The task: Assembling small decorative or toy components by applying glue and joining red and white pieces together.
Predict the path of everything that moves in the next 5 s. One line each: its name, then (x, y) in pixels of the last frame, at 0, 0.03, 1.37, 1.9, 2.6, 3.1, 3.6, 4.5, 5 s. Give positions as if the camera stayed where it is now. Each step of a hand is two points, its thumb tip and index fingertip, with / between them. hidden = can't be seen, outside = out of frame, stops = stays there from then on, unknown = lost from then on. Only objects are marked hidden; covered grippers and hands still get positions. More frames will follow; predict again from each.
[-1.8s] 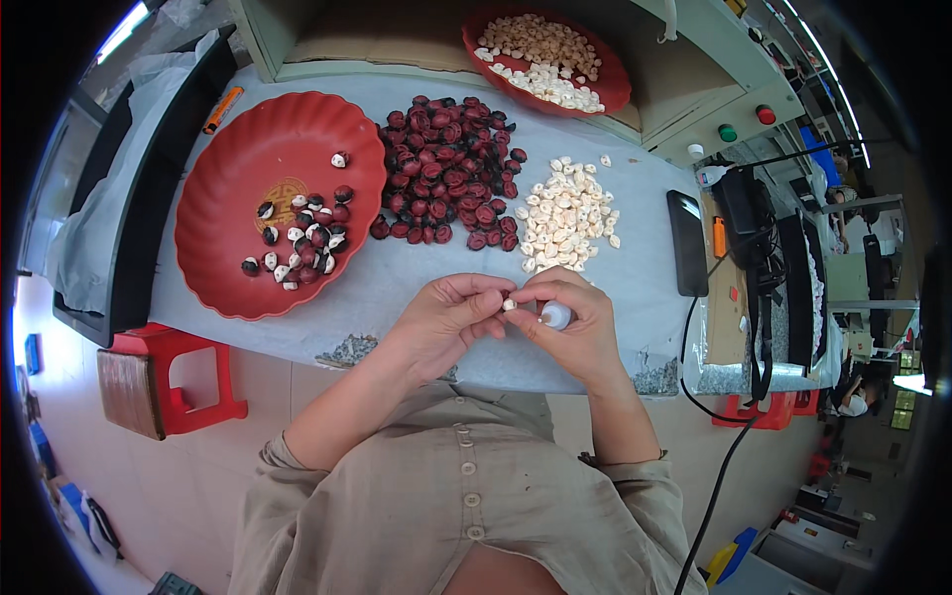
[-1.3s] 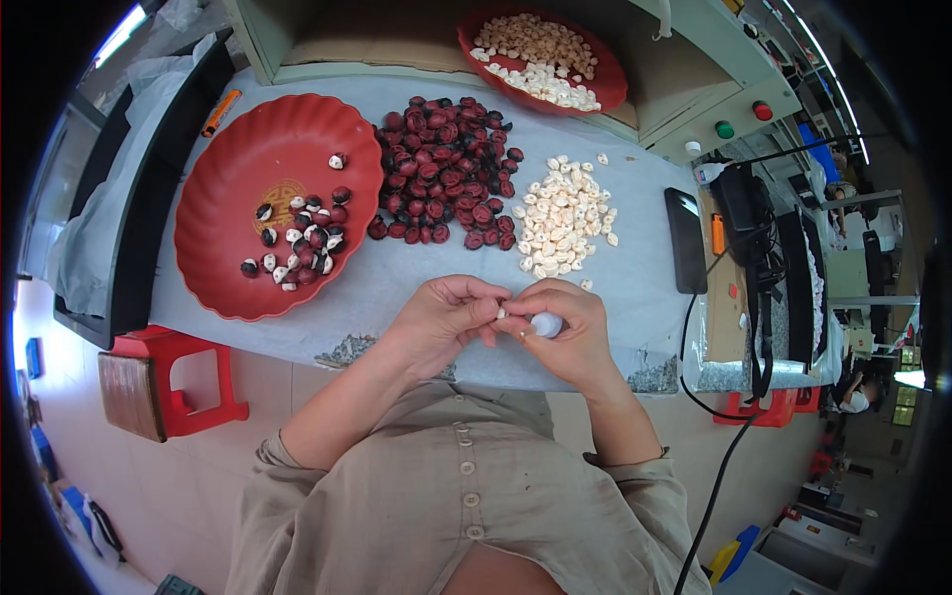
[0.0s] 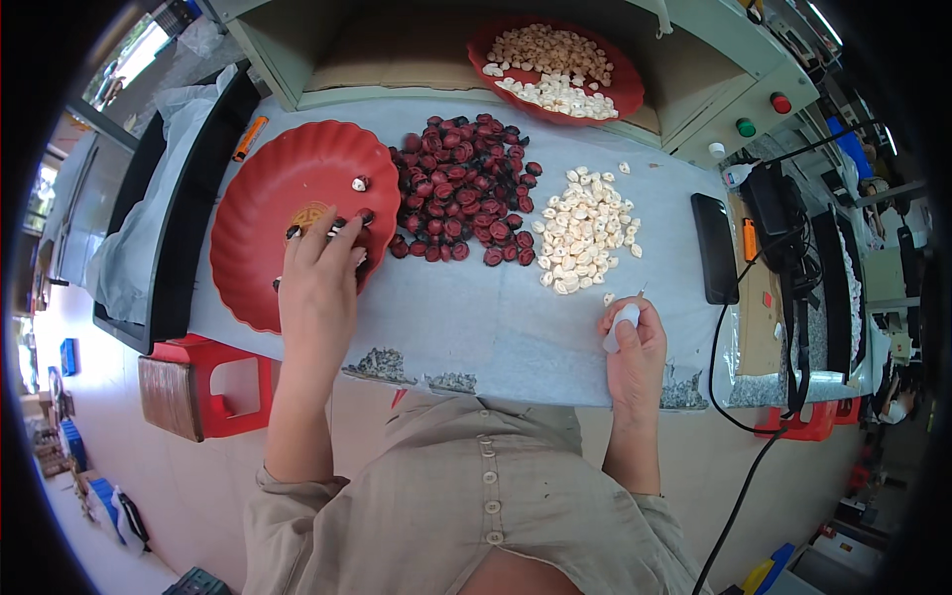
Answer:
small glue bottle: (620, 326) (621, 326) (586, 338) (581, 341) (575, 345) (576, 349) (581, 325) (582, 319) (642, 301)
left hand: (338, 250)/(348, 228) (365, 253)/(371, 235) (479, 300)/(509, 292) unknown
right hand: (618, 321)/(622, 304) (619, 321)/(621, 305) (574, 345)/(591, 324) unknown

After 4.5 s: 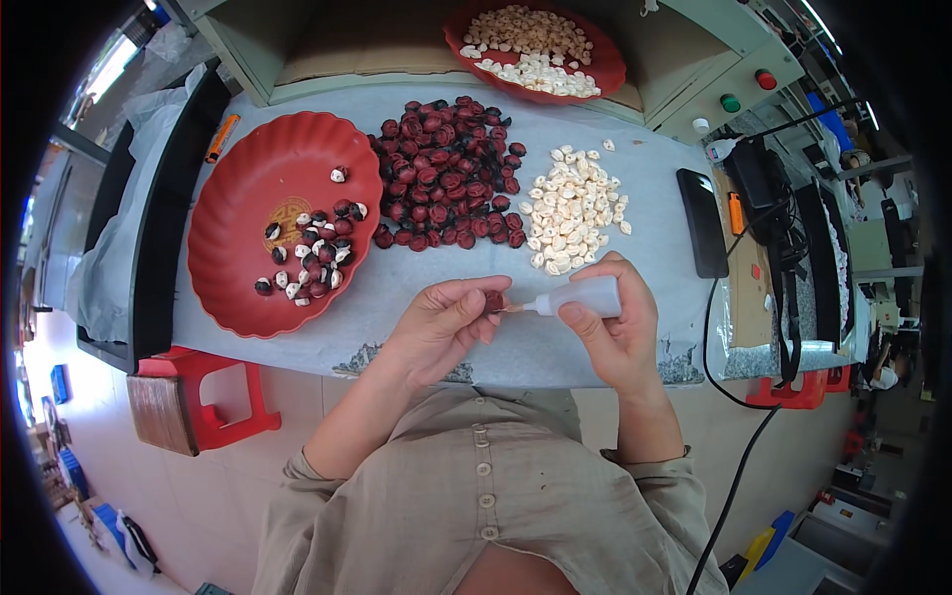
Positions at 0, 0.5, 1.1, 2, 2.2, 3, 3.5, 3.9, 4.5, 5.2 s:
small glue bottle: (580, 299) (636, 278) (636, 269) (561, 298) (558, 299) (549, 312) (611, 294) stops
dark red round piece: (492, 300) (488, 301) (488, 302) (502, 297) (504, 295) (502, 292) (497, 298) (496, 306) (425, 255) (332, 192)
small white piece: (602, 277) (602, 277) (604, 279) (507, 296) (505, 294) (499, 298) hidden hidden hidden (332, 189)
left hand: (478, 291)/(505, 282) (474, 292)/(502, 284) (474, 290)/(502, 283) (486, 286)/(506, 282) (487, 284)/(509, 282) (489, 282)/(506, 277) (501, 301)/(511, 283) (505, 309)/(513, 295) (366, 237)/(372, 211) (487, 293)/(491, 271)
right hand: (567, 306)/(582, 279) (638, 284)/(648, 262) (608, 275)/(620, 266) (517, 307)/(518, 289) (519, 306)/(516, 287) (511, 313)/(508, 290) (596, 289)/(595, 270) (600, 293)/(602, 274) (595, 294)/(596, 275) (588, 297)/(594, 276)

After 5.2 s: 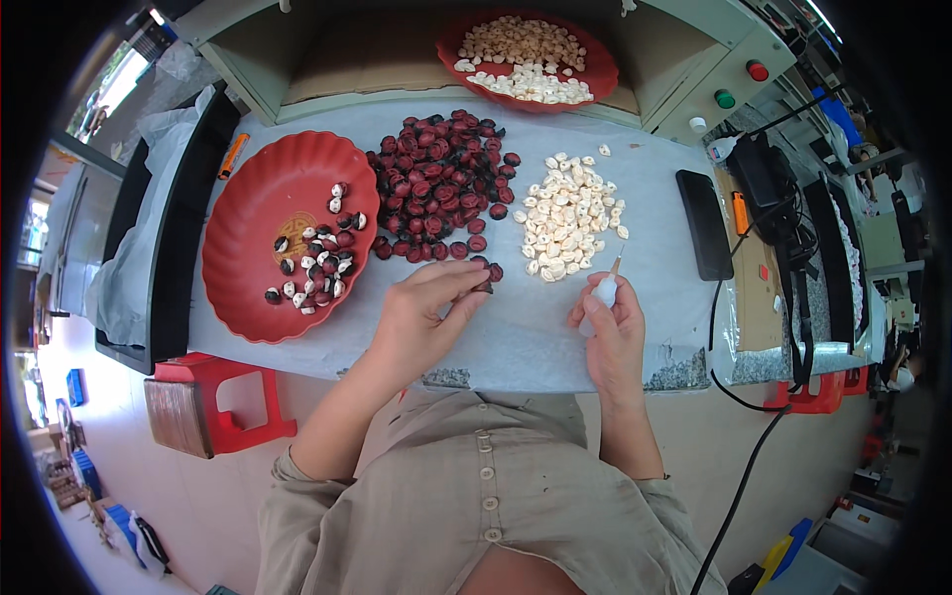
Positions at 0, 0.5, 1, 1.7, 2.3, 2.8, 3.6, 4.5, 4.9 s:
small glue bottle: (601, 299) (588, 307) (591, 297) (575, 322) (571, 325) (567, 337) (567, 349) (574, 318) (576, 316)
dark red round piece: hidden (487, 295) (489, 302) (487, 305) (489, 310) (489, 309) (493, 312) stops
left hand: (480, 300)/(484, 279) (472, 297)/(499, 283) (465, 288)/(490, 283) (462, 293)/(500, 288) (466, 295)/(506, 294) (466, 294)/(505, 293) (476, 303)/(506, 290) (475, 300)/(509, 302) (477, 302)/(509, 304)
right hand: (583, 302)/(589, 282) (602, 299)/(593, 283) (603, 300)/(602, 278) (572, 329)/(581, 309) (560, 333)/(577, 309) (545, 346)/(573, 320) (548, 355)/(578, 328) (569, 320)/(579, 304) (564, 321)/(581, 302)

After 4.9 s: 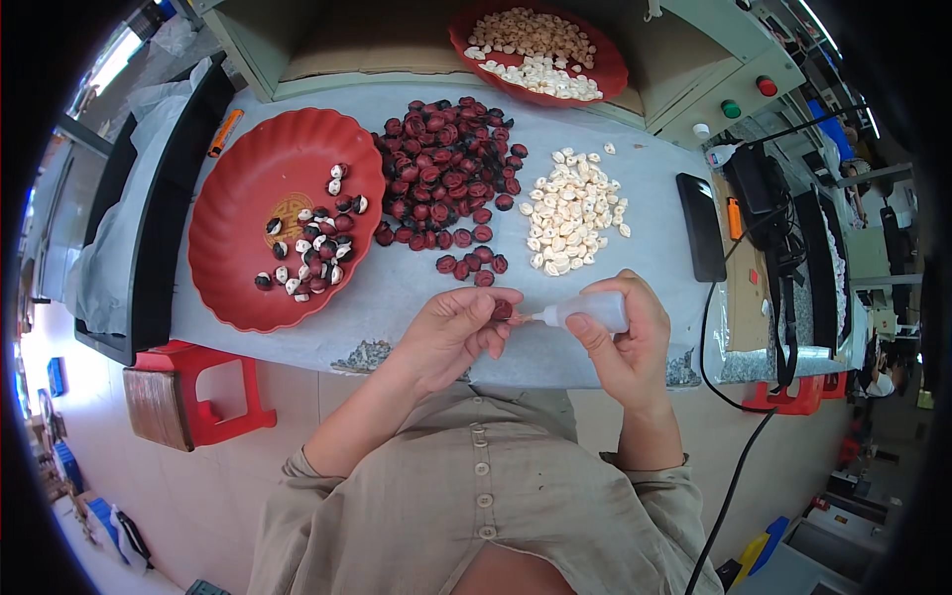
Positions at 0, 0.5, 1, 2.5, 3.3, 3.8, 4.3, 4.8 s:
small glue bottle: (586, 312) (644, 293) (615, 261) (555, 307) (555, 302) (547, 302) (599, 295) (596, 296)
dark red round piece: (501, 309) (497, 310) (499, 312) (507, 309) (509, 311) (509, 305) (496, 305) (433, 295)
small white piece: hidden hidden (586, 259) (516, 311) (518, 311) (514, 306) (494, 311) hidden
left hand: (483, 294)/(513, 297) (478, 297)/(510, 298) (480, 296)/(512, 298) (504, 293)/(522, 303) (503, 292)/(512, 306) (509, 294)/(522, 303) (489, 295)/(506, 303) (437, 290)/(443, 270)
right hand: (574, 316)/(591, 298) (641, 294)/(650, 274) (600, 268)/(597, 251) (526, 320)/(532, 307) (524, 319)/(531, 307) (520, 319)/(526, 306) (575, 297)/(575, 287) (574, 298)/(573, 287)

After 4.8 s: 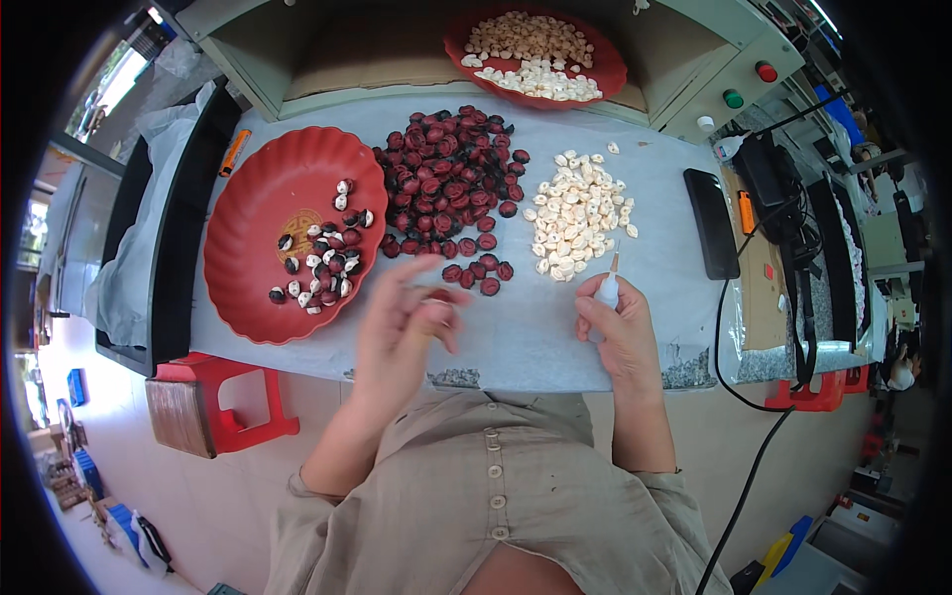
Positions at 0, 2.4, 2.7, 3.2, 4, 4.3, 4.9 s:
small glue bottle: (604, 299) (589, 288) (593, 315) (574, 318) (566, 333) (565, 341) (583, 320)
left hand: (441, 300)/(446, 280) (466, 295)/(490, 276) (467, 298)/(494, 282) stops
right hand: (582, 302)/(581, 291) (586, 296)/(599, 267) (578, 324)/(595, 297) (561, 327)/(578, 304) (545, 340)/(573, 315) (539, 349)/(573, 320) (570, 329)/(587, 309)

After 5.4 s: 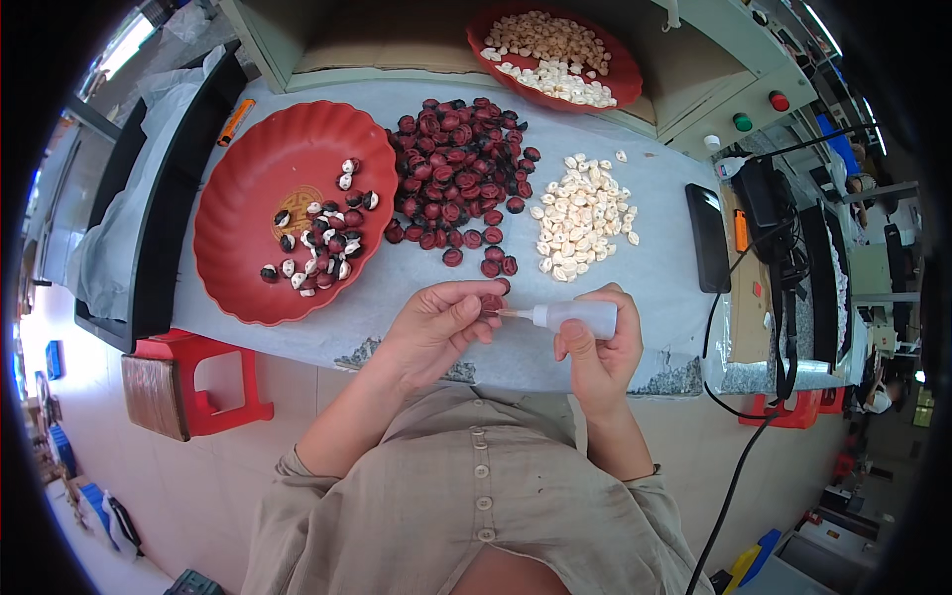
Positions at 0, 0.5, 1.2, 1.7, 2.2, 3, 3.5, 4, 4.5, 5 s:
small glue bottle: (576, 317) (580, 315) (636, 291) (611, 301) (583, 312) (612, 315) (627, 317) (623, 315) (619, 311) (590, 315)
dark red round piece: (489, 305) (492, 304) (487, 307) (486, 308) (524, 313) (517, 314) hidden hidden hidden hidden
small white piece: hidden hidden hidden (567, 271) (541, 303) (521, 317) hidden hidden hidden hidden
left hand: (473, 298)/(499, 285) (476, 298)/(500, 286) (470, 301)/(494, 287) (470, 301)/(494, 290) (509, 300)/(530, 298) (510, 304)/(525, 297) (523, 335)/(530, 323) (490, 320)/(495, 300) (470, 286)/(458, 276) (502, 290)/(514, 282)
right hand: (568, 321)/(580, 305) (566, 321)/(588, 300) (607, 291)/(609, 282) (577, 283)/(579, 269) (550, 307)/(550, 295) (535, 335)/(533, 312) (627, 283)/(618, 279) (618, 285)/(612, 282) (620, 288)/(621, 276) (606, 307)/(598, 287)

